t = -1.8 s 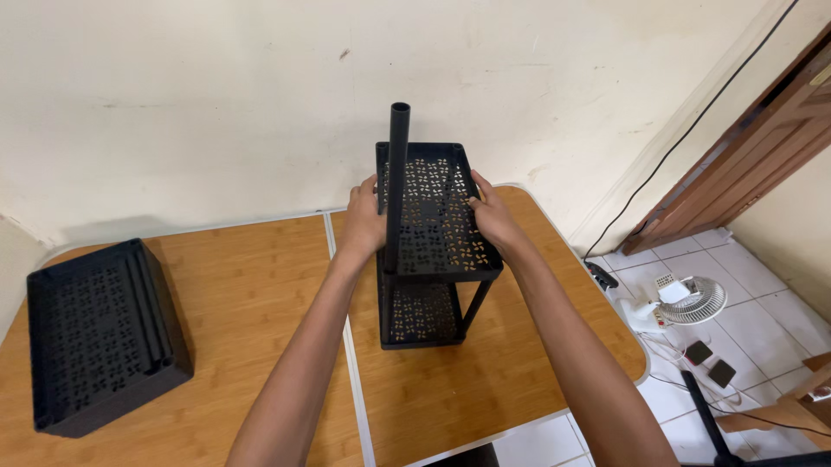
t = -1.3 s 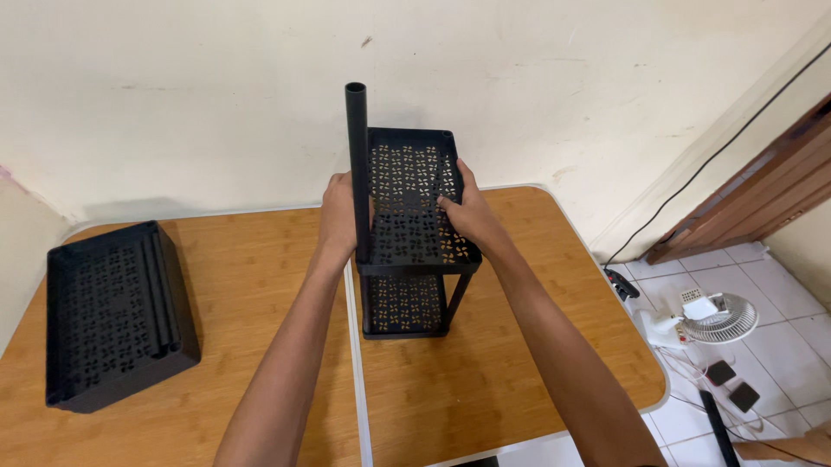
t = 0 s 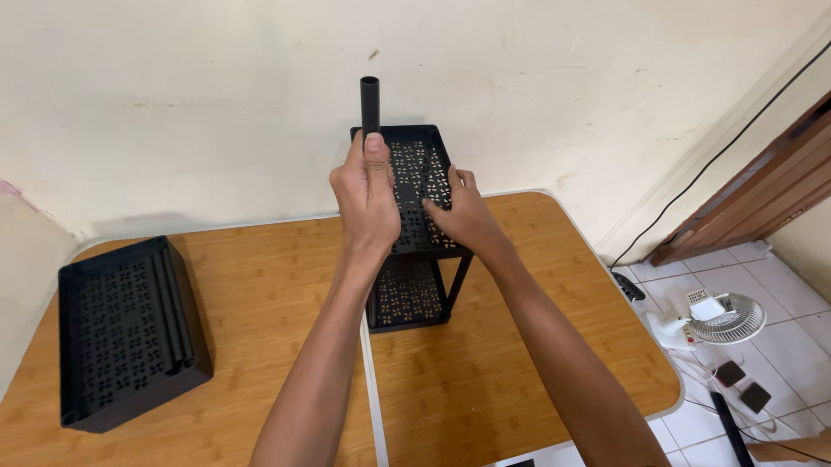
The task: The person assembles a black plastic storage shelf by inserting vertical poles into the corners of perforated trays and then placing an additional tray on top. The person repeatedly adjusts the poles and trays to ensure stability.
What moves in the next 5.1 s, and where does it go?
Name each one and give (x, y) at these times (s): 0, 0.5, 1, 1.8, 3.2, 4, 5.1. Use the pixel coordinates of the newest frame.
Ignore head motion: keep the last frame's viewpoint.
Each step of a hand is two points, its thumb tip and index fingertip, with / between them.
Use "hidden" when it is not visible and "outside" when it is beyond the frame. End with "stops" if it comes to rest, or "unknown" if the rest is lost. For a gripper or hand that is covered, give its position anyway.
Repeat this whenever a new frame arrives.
black two-tier plastic shelf: (409, 227) (419, 222) (421, 234) (459, 280) (459, 262) stops
black plastic pole: (373, 162) (371, 162) (350, 170) (362, 131) (365, 115) stops
left hand: (374, 137)/(392, 166) (374, 139)/(383, 131) (352, 115)/(369, 158) (369, 128)/(374, 107) (375, 169)/(376, 151) (379, 176)/(382, 150) (375, 175)/(374, 159)
right hand: (425, 204)/(457, 166) (425, 206)/(458, 166) (435, 201)/(452, 165) (489, 206)/(493, 202) (483, 196)/(482, 191) (489, 191)/(486, 194) (490, 190)/(488, 198)

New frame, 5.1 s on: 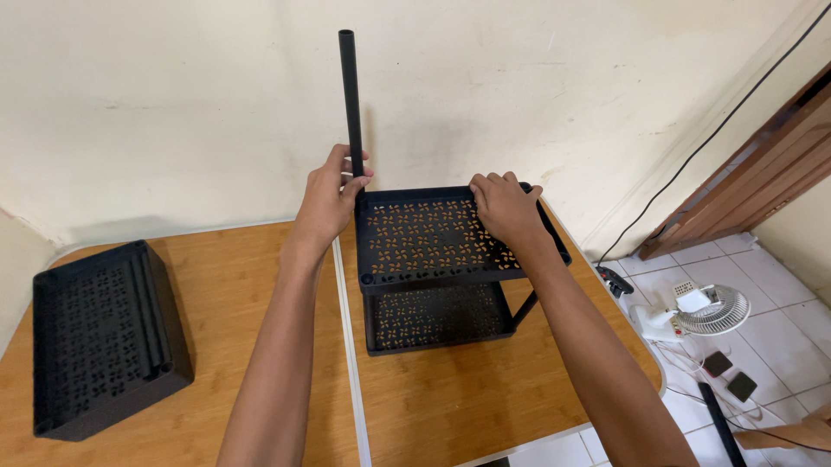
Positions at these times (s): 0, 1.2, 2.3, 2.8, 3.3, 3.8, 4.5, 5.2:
left hand: (364, 175)/(362, 158) (361, 164)/(354, 150) (365, 176)/(360, 155) (358, 86)/(352, 66) (359, 8)/(369, 74) (347, 26)/(343, 76) (342, 105)/(333, 90) (89, 300)/(89, 279)
right hand: (477, 187)/(476, 195) (476, 189)/(473, 193) (461, 202)/(447, 188) (460, 206)/(450, 191) (457, 206)/(451, 192) (455, 206)/(444, 191) (402, 194)/(394, 191) (141, 315)/(119, 290)

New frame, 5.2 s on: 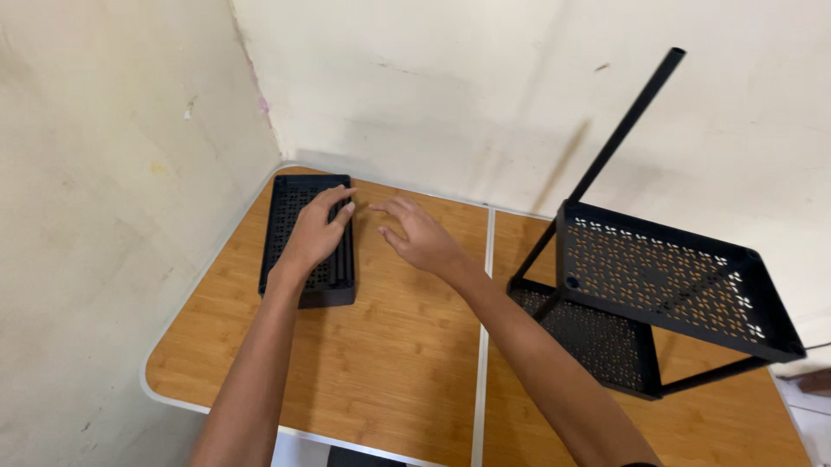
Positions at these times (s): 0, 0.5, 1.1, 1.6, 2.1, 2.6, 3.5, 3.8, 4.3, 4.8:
black plastic pole: (334, 240) (334, 240) (330, 224) (392, 132) (672, 132) (819, 202) (824, 222) outside outside outside
left hand: (351, 205)/(350, 190) (331, 239)/(315, 227) (330, 226)/(316, 214) (407, 166)/(392, 137) (607, 157)/(615, 136) (572, 210)/(572, 185) (706, 229)/(707, 211) (674, 237)/(680, 224) stops
right hand: (380, 230)/(373, 205) (343, 244)/(342, 217) (337, 244)/(333, 216) (405, 194)/(405, 144) (633, 193)/(644, 156) (773, 233)/(770, 223) (766, 242)/(773, 237) outside (821, 223)/(829, 219) (795, 218)/(825, 229)

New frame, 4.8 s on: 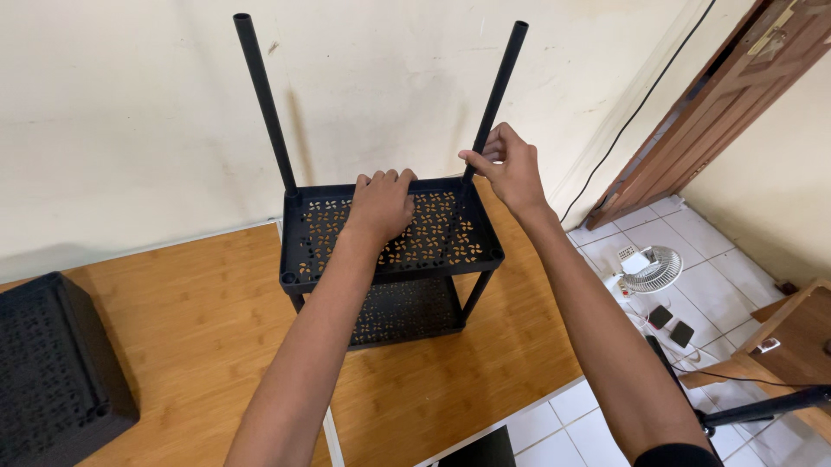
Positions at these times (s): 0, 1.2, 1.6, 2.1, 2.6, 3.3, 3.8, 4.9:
black two-tier plastic shelf: (392, 253) (392, 253) (392, 253) (392, 253) (381, 257) (276, 291) (270, 295) (257, 292)
black plastic pole: (493, 104) (473, 108) (469, 110) (471, 104) (478, 96) (361, 106) (343, 108) (328, 113)
left hand: (408, 198)/(409, 181) (443, 180)/(433, 187) (438, 182)/(434, 189) (325, 179)/(313, 158) (278, 222)/(267, 190) (143, 266)/(125, 237) (163, 225)/(140, 216) (262, 207)/(253, 223)
right hand: (462, 152)/(484, 153) (496, 17)/(482, 61) (492, 15)/(489, 66) (472, 91)/(457, 120) (462, 140)/(444, 163) (350, 151)/(337, 177) (337, 156)/(327, 182) (311, 2)/(334, 54)

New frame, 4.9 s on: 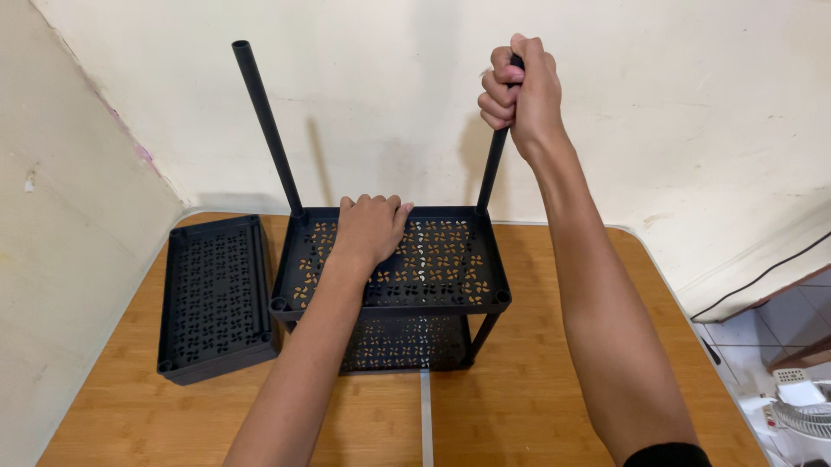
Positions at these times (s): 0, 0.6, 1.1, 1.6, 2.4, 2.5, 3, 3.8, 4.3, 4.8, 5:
black two-tier plastic shelf: (391, 279) (391, 279) (391, 279) (391, 279) (391, 279) (391, 279) (391, 279) (391, 279) (394, 288) (401, 305) (407, 316)
black plastic pole: (269, 127) (269, 127) (269, 127) (269, 127) (269, 127) (269, 127) (269, 127) (270, 132) (272, 145) (289, 144) (316, 142)
black plastic pole: (501, 134) (513, 132) (512, 131) (513, 131) (518, 127) (519, 129) (510, 126) (491, 125) (496, 128) (559, 193) (559, 193)
left hand: (408, 205)/(393, 217) (409, 203)/(395, 212) (409, 205)/(395, 215) (405, 204)/(392, 212) (404, 204)/(390, 213) (403, 202)/(390, 213) (402, 202)/(391, 187) (234, 27)/(260, 94) (232, 32)/(243, 90) (245, 33)/(256, 92) (274, 49)/(323, 103)
right hand: (521, 30)/(526, 80) (488, 137)/(481, 160) (484, 144)/(506, 173) (543, 46)/(505, 66) (528, 64)/(495, 87) (499, 102)/(487, 109) (483, 112)/(491, 148) (527, 36)/(510, 76) (530, 35)/(543, 89) (443, 216)/(433, 210) (434, 260)/(409, 235)

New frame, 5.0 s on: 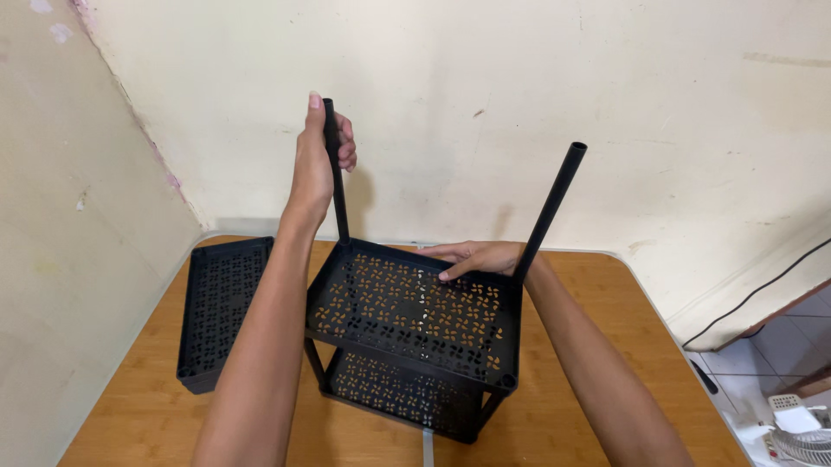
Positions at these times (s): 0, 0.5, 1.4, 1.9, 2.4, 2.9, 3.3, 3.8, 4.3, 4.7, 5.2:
black two-tier plastic shelf: (414, 331) (423, 293) (432, 317) (466, 278) (496, 261) (493, 264) (501, 257) (501, 255) (499, 253) (476, 255) (450, 255)
black plastic pole: (336, 171) (401, 127) (401, 127) (401, 127) (420, 175) (423, 184) (425, 175) (430, 181) (424, 171) (398, 175) (355, 180)
black plastic pole: (548, 214) (548, 214) (542, 164) (630, 172) (651, 202) (649, 213) (659, 206) (643, 203) (640, 197) (619, 196) (584, 190)
left hand: (308, 94)/(345, 138) (352, 240)/(308, 211) (404, 247)/(412, 240) (391, 204)/(397, 198) (434, 204)/(437, 201) (436, 175)/(437, 181) (438, 84)/(438, 141) (439, 92)/(434, 141) (440, 144)/(450, 160) (407, 156)/(414, 185) (363, 155)/(375, 196)
right hand: (440, 278)/(416, 255) (458, 250)/(444, 225) (510, 206)/(496, 219) (580, 204)/(562, 221) (599, 238)/(578, 249) (658, 190)/(642, 182) (704, 117)/(664, 138) (699, 124)/(679, 157) (702, 122)/(667, 154) (633, 171)/(611, 162) (598, 157)/(568, 172)

